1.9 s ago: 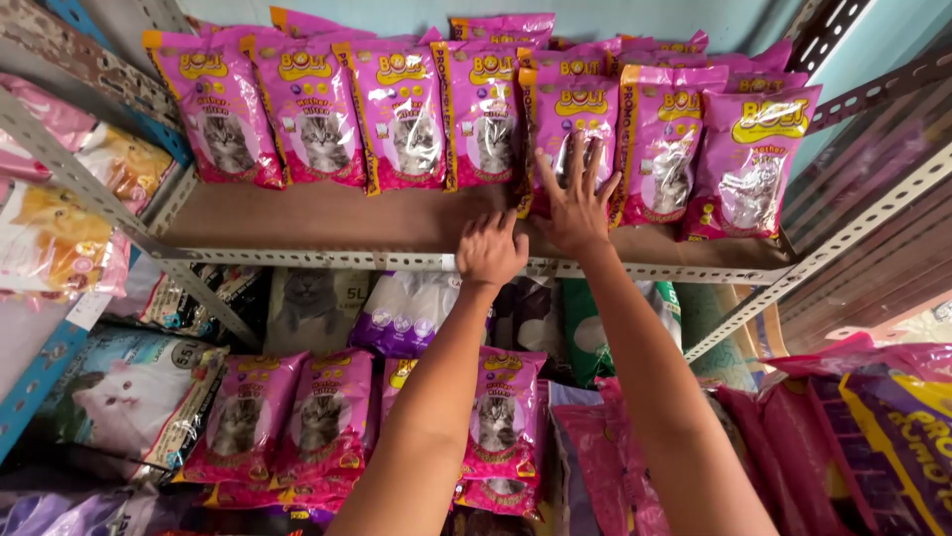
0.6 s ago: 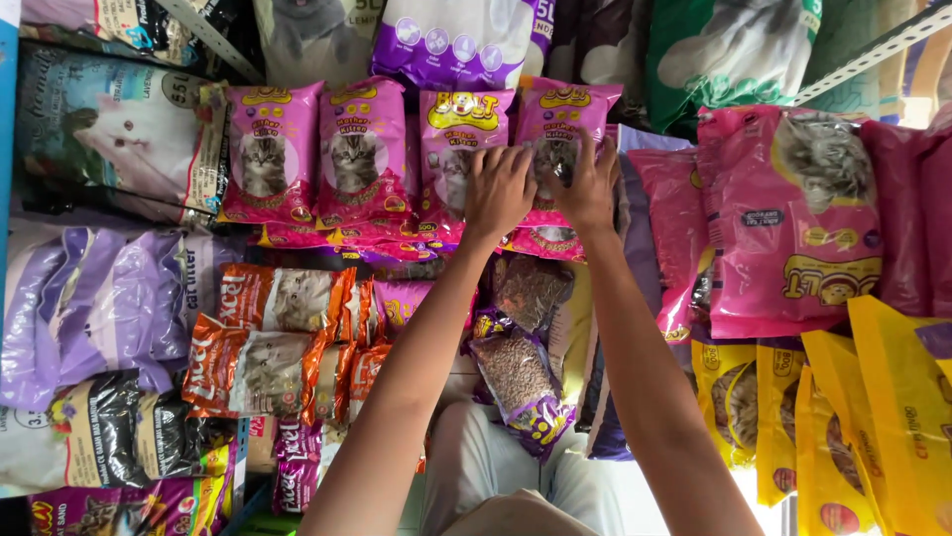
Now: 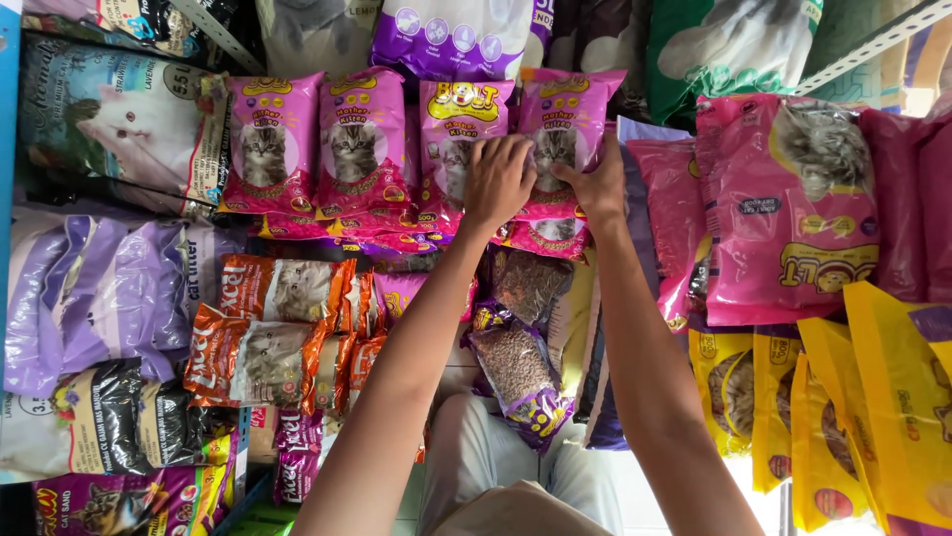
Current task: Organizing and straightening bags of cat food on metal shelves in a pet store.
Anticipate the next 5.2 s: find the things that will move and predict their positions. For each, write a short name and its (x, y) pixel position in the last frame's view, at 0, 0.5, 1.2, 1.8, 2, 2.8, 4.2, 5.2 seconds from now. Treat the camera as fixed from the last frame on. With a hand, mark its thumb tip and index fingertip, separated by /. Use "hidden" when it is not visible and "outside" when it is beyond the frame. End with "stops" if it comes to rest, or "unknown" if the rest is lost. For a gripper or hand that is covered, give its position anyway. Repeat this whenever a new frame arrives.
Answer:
pink Bolt cat food bag with orange edge: (561, 141) (578, 124) (581, 143) (596, 65) outside outside outside outside
left hand: (532, 163)/(532, 144) (559, 145)/(533, 125) (574, 171)/(535, 124) (536, 24)/(539, 45) outside outside outside outside
right hand: (549, 164)/(590, 128) (561, 166)/(608, 116) (580, 163)/(619, 122) (600, 87)/(647, 37) outside outside outside outside

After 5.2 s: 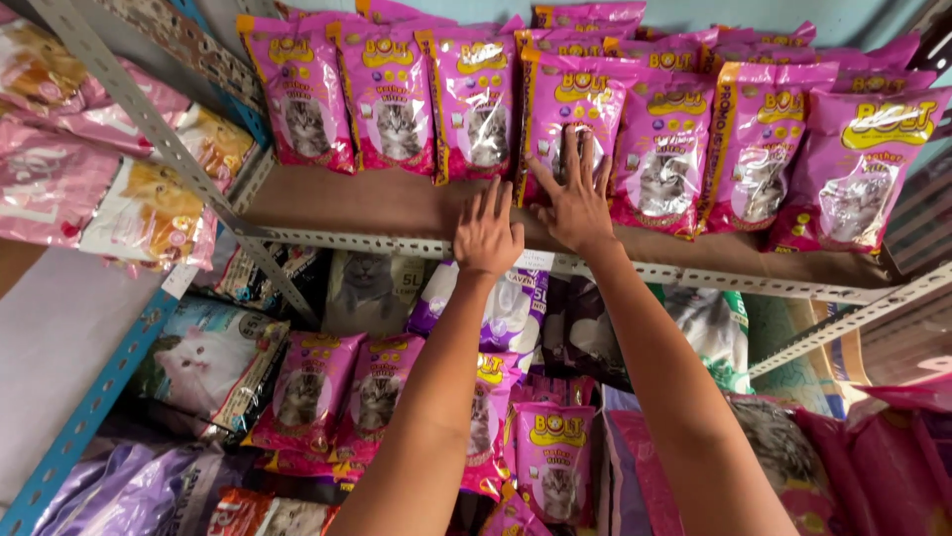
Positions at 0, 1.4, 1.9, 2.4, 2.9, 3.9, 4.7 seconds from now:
pink Bolt cat food bag with large logo: (483, 417) (469, 413) (469, 439) (477, 514) (479, 504) (499, 187) (444, 124)
left hand: (512, 229)/(509, 186) (457, 434)/(447, 409) (452, 445)/(436, 421) (485, 510)/(468, 491) (473, 483)/(463, 465) (424, 191)/(420, 171) (431, 207)/(425, 178)
right hand: (534, 208)/(527, 152) (462, 433)/(500, 408) (462, 454)/(495, 430) (482, 508)/(491, 485) (500, 487)/(509, 466) (512, 198)/(544, 164) (462, 136)/(486, 110)

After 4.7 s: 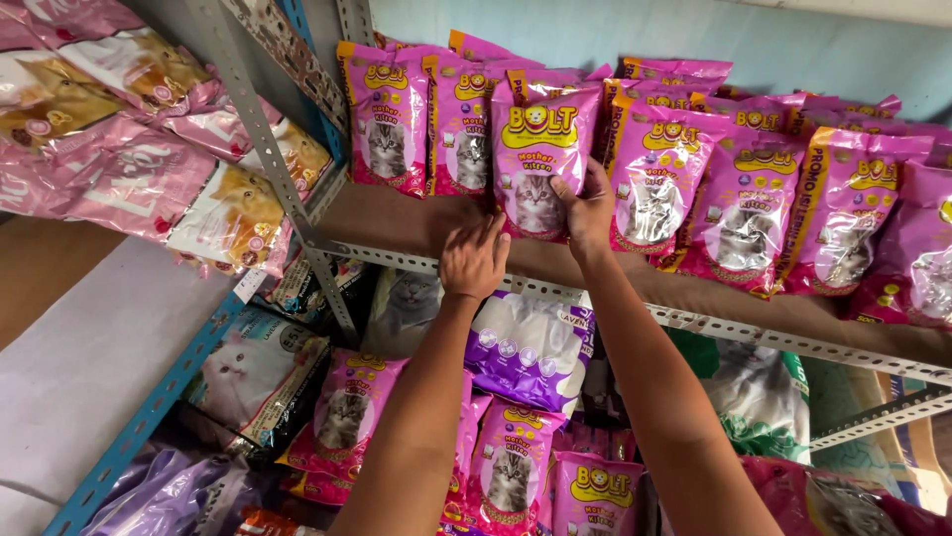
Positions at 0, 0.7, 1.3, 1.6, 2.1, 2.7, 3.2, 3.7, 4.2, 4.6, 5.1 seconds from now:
pink Bolt cat food bag with large logo: (540, 159) (564, 160) (559, 164) (562, 167) (560, 169) (559, 169) (565, 175) stops
pink Bolt kitten food bag with orange edge: (510, 469) (510, 469) (510, 469) (510, 469) (510, 469) (510, 469) (510, 469) (510, 469) (518, 459) (525, 472) (547, 504)
left hand: (508, 235)/(505, 208) (507, 241)/(502, 226) (500, 241)/(496, 226) (494, 247)/(492, 217) (494, 250)/(498, 215) (499, 246)/(507, 219) (498, 252)/(508, 239) (501, 405)/(507, 391) (504, 471)/(502, 452) (514, 488)/(512, 461) (548, 494)/(519, 475)
right hand: (548, 172)/(573, 150) (562, 191)/(529, 157) (523, 239)/(513, 180) (530, 245)/(513, 180) (531, 238)/(532, 167) (536, 234)/(579, 170) (575, 270)/(591, 238) (532, 409)/(536, 375) (509, 468)/(532, 431) (516, 495)/(554, 439) (555, 526)/(604, 474)

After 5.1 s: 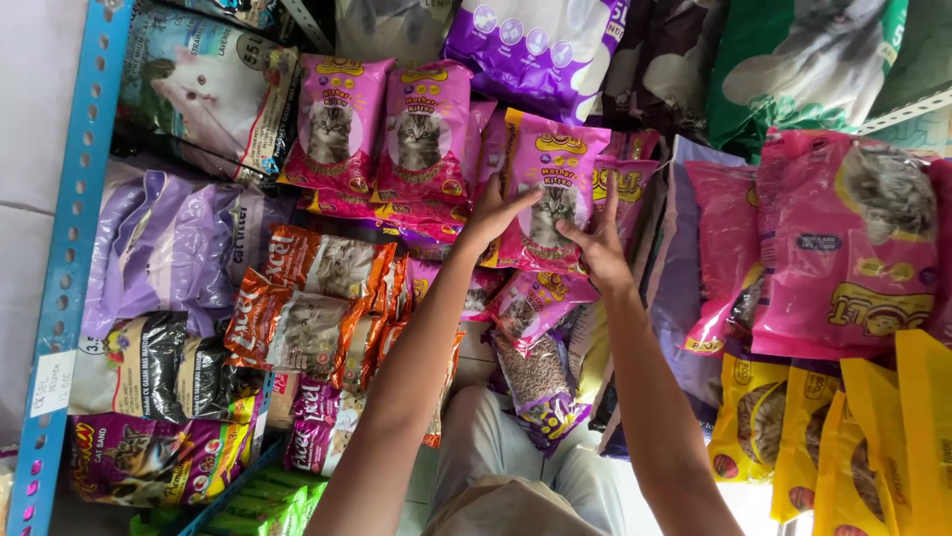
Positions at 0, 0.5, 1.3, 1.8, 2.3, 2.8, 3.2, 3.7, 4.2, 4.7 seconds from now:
pink Bolt kitten food bag with orange edge: (550, 194) (538, 145) outside outside outside outside outside stops
left hand: (555, 190)/(526, 178) (541, 196)/(499, 127) outside outside outside outside outside (440, 81)/(403, 42) (458, 148)/(408, 118) (472, 162)/(403, 114)
right hand: (560, 219)/(617, 170) (554, 170)/(587, 123) outside outside outside outside outside (482, 26)/outside (500, 180)/(502, 142) (500, 201)/(500, 166)

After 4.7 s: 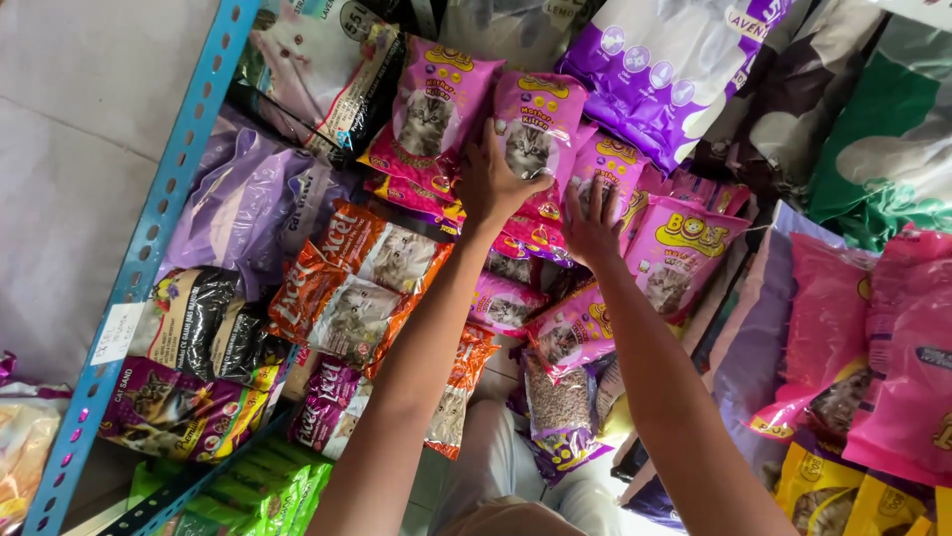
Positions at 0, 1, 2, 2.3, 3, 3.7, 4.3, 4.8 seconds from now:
pink Bolt Mother & Kitten bag: (531, 143) (557, 86) outside outside outside outside outside outside
left hand: (552, 180)/(493, 117) (542, 115)/(470, 47) outside outside outside outside outside outside
right hand: (560, 220)/(568, 185) (558, 117)/(600, 66) outside outside outside outside outside outside

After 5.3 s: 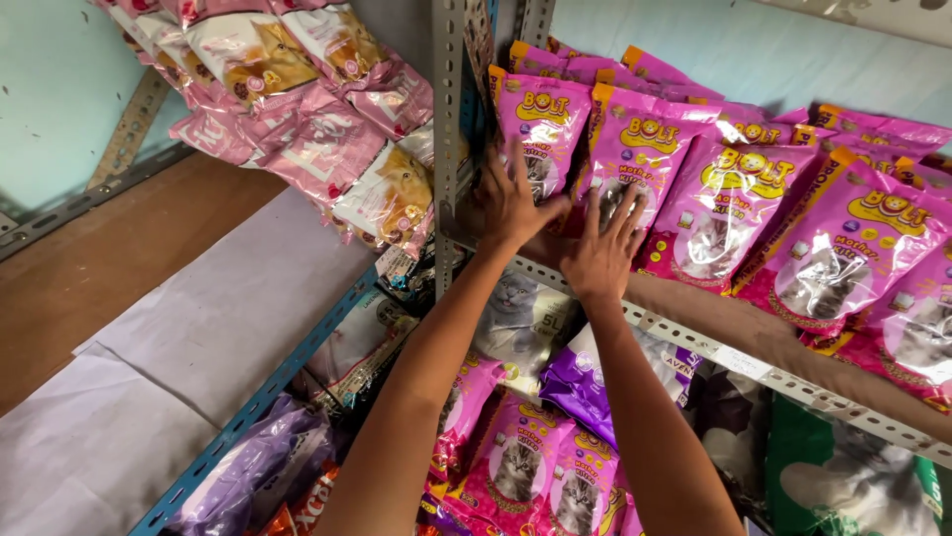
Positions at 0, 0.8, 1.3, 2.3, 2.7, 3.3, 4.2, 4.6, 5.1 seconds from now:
pink Bolt Mother & Kitten bag: (535, 141) (536, 141) (559, 87) stops
pink Bolt Mother & Kitten bag: (515, 465) (515, 465) (515, 465) (541, 467) (548, 492) (554, 494) (589, 187) (552, 157) (541, 173)
left hand: (569, 205)/(517, 137) (555, 208)/(527, 135) (542, 356)/(545, 342) (557, 514)/(526, 433) outside/(522, 458) (568, 498)/(519, 426) (608, 246)/(532, 160) (556, 206)/(501, 138) (569, 207)/(558, 166)
right hand: (578, 253)/(597, 189) (581, 253)/(592, 191) (594, 296)/(588, 276) (558, 494)/(548, 495) (556, 516)/(580, 478) (560, 510)/(582, 465) (662, 254)/(645, 220) (580, 279)/(605, 240) (576, 281)/(599, 242)

